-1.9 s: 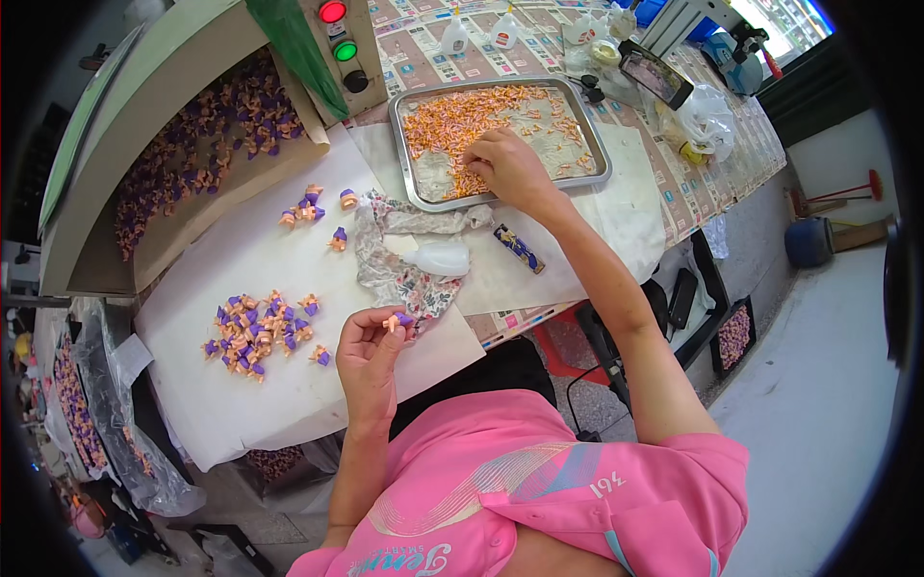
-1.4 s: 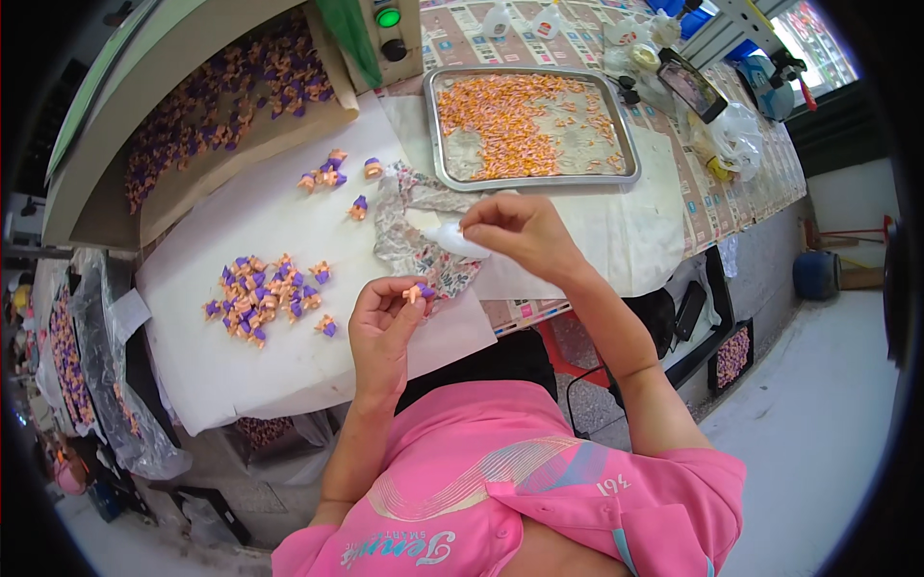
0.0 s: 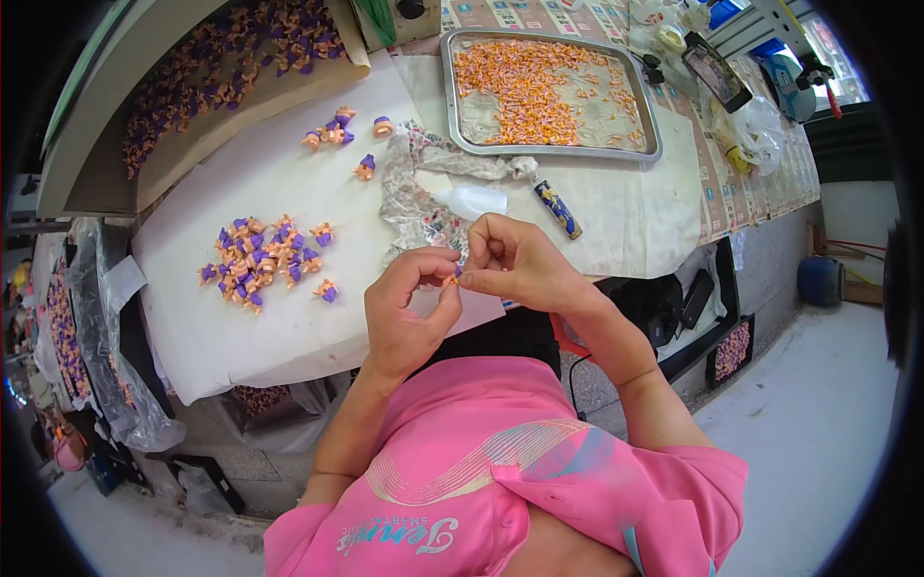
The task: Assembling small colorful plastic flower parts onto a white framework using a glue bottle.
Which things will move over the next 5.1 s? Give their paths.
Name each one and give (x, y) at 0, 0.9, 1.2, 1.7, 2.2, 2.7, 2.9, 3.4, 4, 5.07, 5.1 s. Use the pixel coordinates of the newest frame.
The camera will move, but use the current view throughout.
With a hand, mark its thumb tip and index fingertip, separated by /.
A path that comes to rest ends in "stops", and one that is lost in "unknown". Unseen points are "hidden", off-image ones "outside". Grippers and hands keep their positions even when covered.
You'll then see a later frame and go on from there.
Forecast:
white plastic glue bottle: (475, 202) (475, 202) (475, 202) (402, 188) (362, 157) (317, 170) (314, 169) (313, 165) (328, 146) (403, 172) (403, 172)
purple and peach plastic figure: (450, 276) (473, 421) hidden hidden hidden (284, 203) stops
purple and peach plastic figure: (365, 167) (365, 167) (365, 167) (365, 167) (250, 151) (267, 176) (265, 174) (267, 170) (267, 164) (285, 130) (285, 130)
left hand: (450, 287)/(450, 266) (487, 434)/(466, 411) (312, 324)/(308, 309) (263, 180)/(258, 168) (268, 162)/(263, 145) (278, 184)/(275, 169) (277, 182)/(274, 168) (278, 177)/(276, 164) (279, 173)/(276, 160) (299, 148)/(294, 132) (300, 149)/(294, 133)
right hand: (464, 283)/(483, 262) (504, 442)/(509, 384) (528, 289)/(535, 260) (386, 206)/(396, 163) (338, 169)/(344, 135) (287, 182)/(296, 151) (285, 178)/(295, 151) (284, 173)/(295, 146) (306, 149)/(317, 128) (390, 46)/(392, 41) (389, 46)/(391, 42)

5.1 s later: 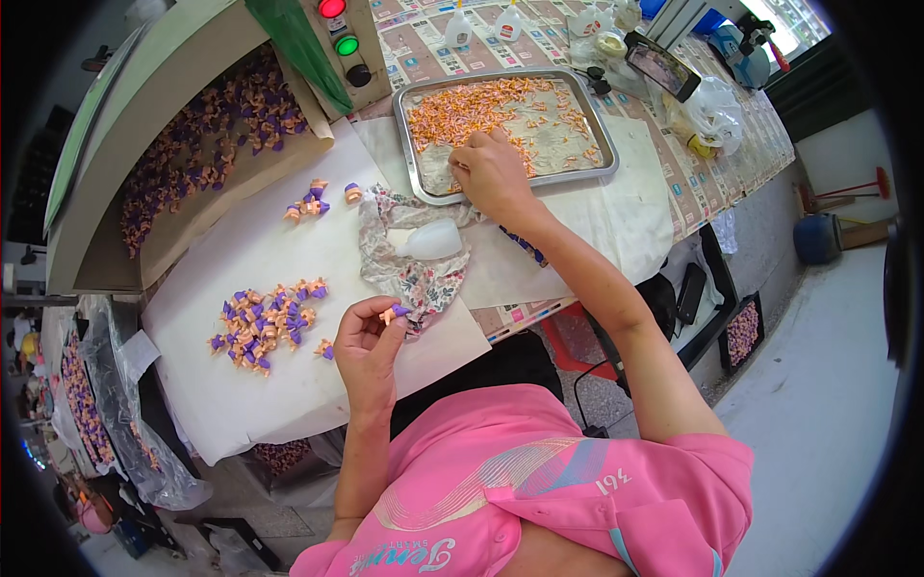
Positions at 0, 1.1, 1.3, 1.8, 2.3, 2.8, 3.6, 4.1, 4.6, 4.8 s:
white plastic glue bottle: (430, 241) (430, 241) (430, 241) (430, 241) (430, 241) (430, 241) (430, 241) (430, 241) (423, 270) (429, 274)
purple and peach plastic figure: (393, 313) (327, 338) (326, 343) (340, 345) (357, 350) (379, 344) (372, 343) hidden hidden hidden
purple and peach plastic figure: (352, 193) (352, 193) (352, 193) (352, 193) (352, 193) (352, 193) (352, 193) (352, 193) (381, 196) (404, 198)
left hand: (404, 322)/(390, 301) (346, 341)/(337, 324) (343, 344)/(336, 330) (355, 350)/(346, 333) (366, 352)/(359, 340) (388, 350)/(380, 338) (383, 350)/(374, 335) (301, 343)/(302, 328) (360, 234)/(370, 213) (425, 203)/(434, 189)
right hand: (457, 166)/(457, 160) (350, 341)/(346, 329) (349, 344)/(346, 332) (362, 344)/(365, 339) (376, 348)/(386, 340) (398, 348)/(404, 338) (389, 345)/(388, 326) (407, 292)/(402, 278) (460, 297)/(456, 257) (540, 289)/(543, 248)

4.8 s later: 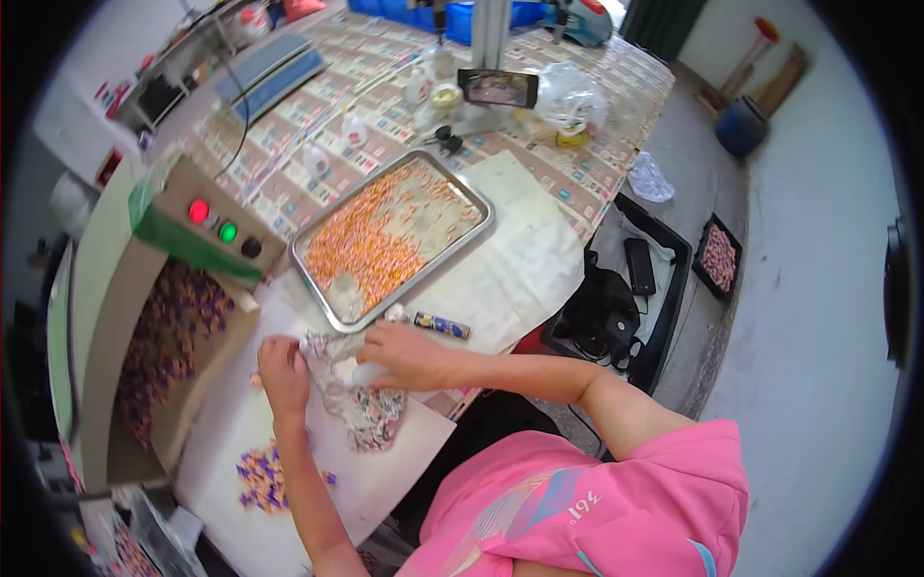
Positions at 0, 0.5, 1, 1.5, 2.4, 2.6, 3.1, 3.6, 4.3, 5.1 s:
white plastic glue bottle: (368, 374) (425, 335) (392, 361) (374, 393) (388, 382) (391, 379) (343, 370) (343, 362) stops
purple and peach plastic figure: (301, 369) (336, 370) (324, 412) (320, 429) (330, 424) (327, 426) (302, 439) (305, 439) (310, 440) (309, 433)
left hand: (294, 355)/(294, 345) (355, 355)/(349, 337) (277, 424)/(271, 409) (271, 455)/(265, 443) (289, 444)/(284, 432) (287, 444)/(281, 432) (274, 452)/(268, 442) unknown
right hand: (377, 382)/(364, 357) (452, 326)/(445, 297) (291, 405)/(297, 376) (271, 457)/(275, 432) unknown

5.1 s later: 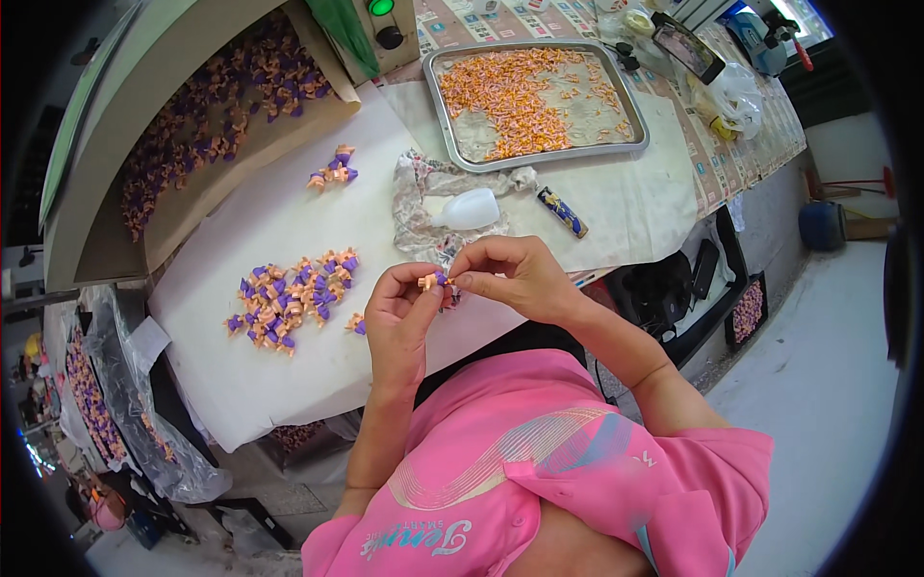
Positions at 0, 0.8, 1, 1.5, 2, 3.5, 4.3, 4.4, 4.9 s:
white plastic glue bottle: (469, 211) (469, 211) (469, 211) (469, 211) (469, 211) (474, 215) (519, 244) (524, 251) (523, 263)
purple and peach plastic figure: (432, 280) (447, 292) (451, 292) (456, 294) (459, 296) (373, 245) stops
purple and peach plastic figure: (318, 179) (318, 179) (318, 179) (318, 179) (318, 179) (324, 178) (413, 261) (416, 261) (431, 267)
left hand: (438, 286)/(431, 267) (454, 301)/(448, 278) (459, 303)/(453, 280) (461, 301)/(461, 280) (465, 307)/(462, 285) (329, 188)/(331, 177) (409, 274)/(407, 257) (415, 276)/(412, 258) (434, 280)/(427, 264)
right hand: (463, 284)/(455, 276) (468, 293)/(465, 283) (472, 292)/(470, 285) (477, 297)/(476, 287) (477, 301)/(474, 284) (493, 223)/(492, 198) (507, 275)/(514, 238) (510, 282)/(520, 242) (509, 293)/(523, 250)

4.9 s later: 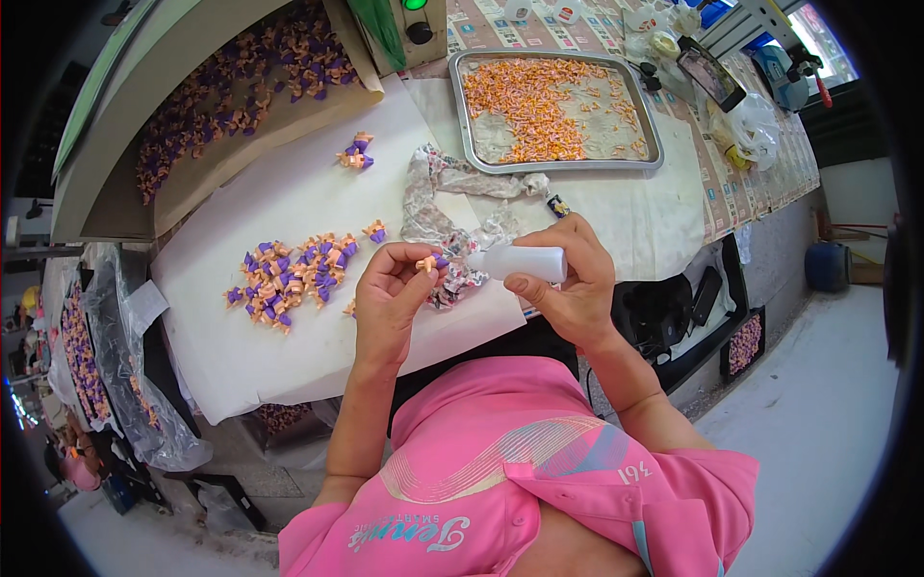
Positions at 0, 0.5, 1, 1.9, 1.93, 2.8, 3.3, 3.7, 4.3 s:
white plastic glue bottle: (521, 264) (527, 269) (533, 265) (489, 240) stops
purple and peach plastic figure: (432, 263) (438, 266) (442, 271) (434, 278) (435, 279) (448, 290) (445, 297) (446, 284) (444, 296)
tiny orange plastic part: hidden hidden hidden hidden hidden hidden hidden (482, 256) (456, 292)
left hand: (432, 268)/(427, 252) (438, 271)/(433, 255) (440, 275)/(434, 259) (426, 286)/(421, 263) unknown
right hand: (503, 285)/(520, 245) (508, 290)/(524, 251) (519, 283)/(534, 247) (505, 241)/(506, 221) (510, 235)/(510, 216) (537, 135)/(537, 131) (542, 148)/(541, 142) (491, 261)/(487, 248) (467, 298)/(463, 285)

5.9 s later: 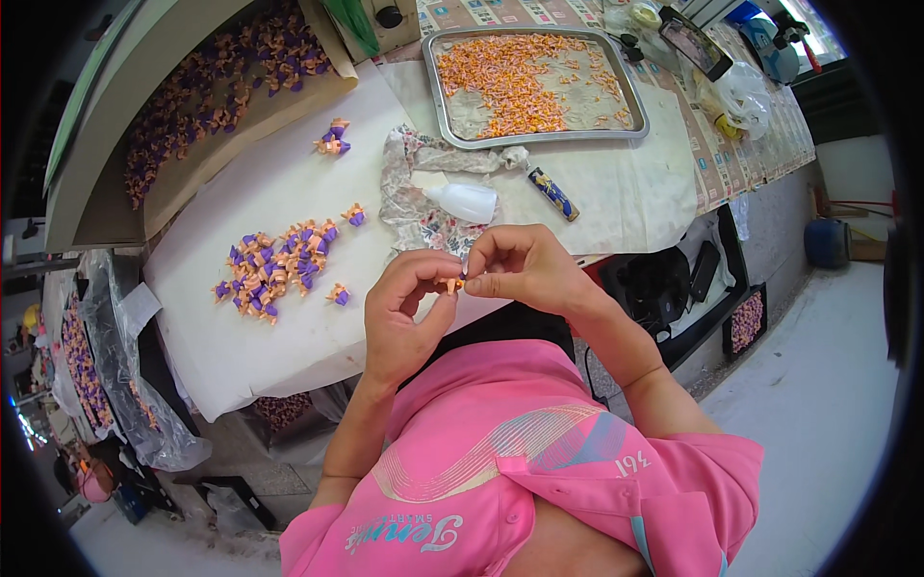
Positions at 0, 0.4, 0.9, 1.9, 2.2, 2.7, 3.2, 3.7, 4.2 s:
purple and peach plastic figure: (455, 283) (468, 280) (466, 283) (461, 282) (458, 280) (460, 286) (481, 291) (481, 287) (419, 272)
tiny orange plastic part: (461, 284) (472, 283) (471, 285) (466, 283) (463, 281) (465, 287) (482, 297) hidden hidden
left hand: (452, 290)/(456, 268) (467, 287)/(469, 267) (466, 288)/(470, 271) (460, 289)/(464, 270) (460, 287)/(463, 269) (460, 291)/(464, 275) (482, 301)/(481, 283) (481, 296)/(479, 278) (415, 276)/(416, 260)
right hand: (471, 287)/(471, 276) (486, 287)/(487, 276) (486, 288)/(493, 276) (481, 286)/(500, 276) (478, 282)/(494, 272) (479, 288)/(485, 270) (499, 298)/(494, 271) (502, 294)/(500, 270) (482, 253)/(483, 233)

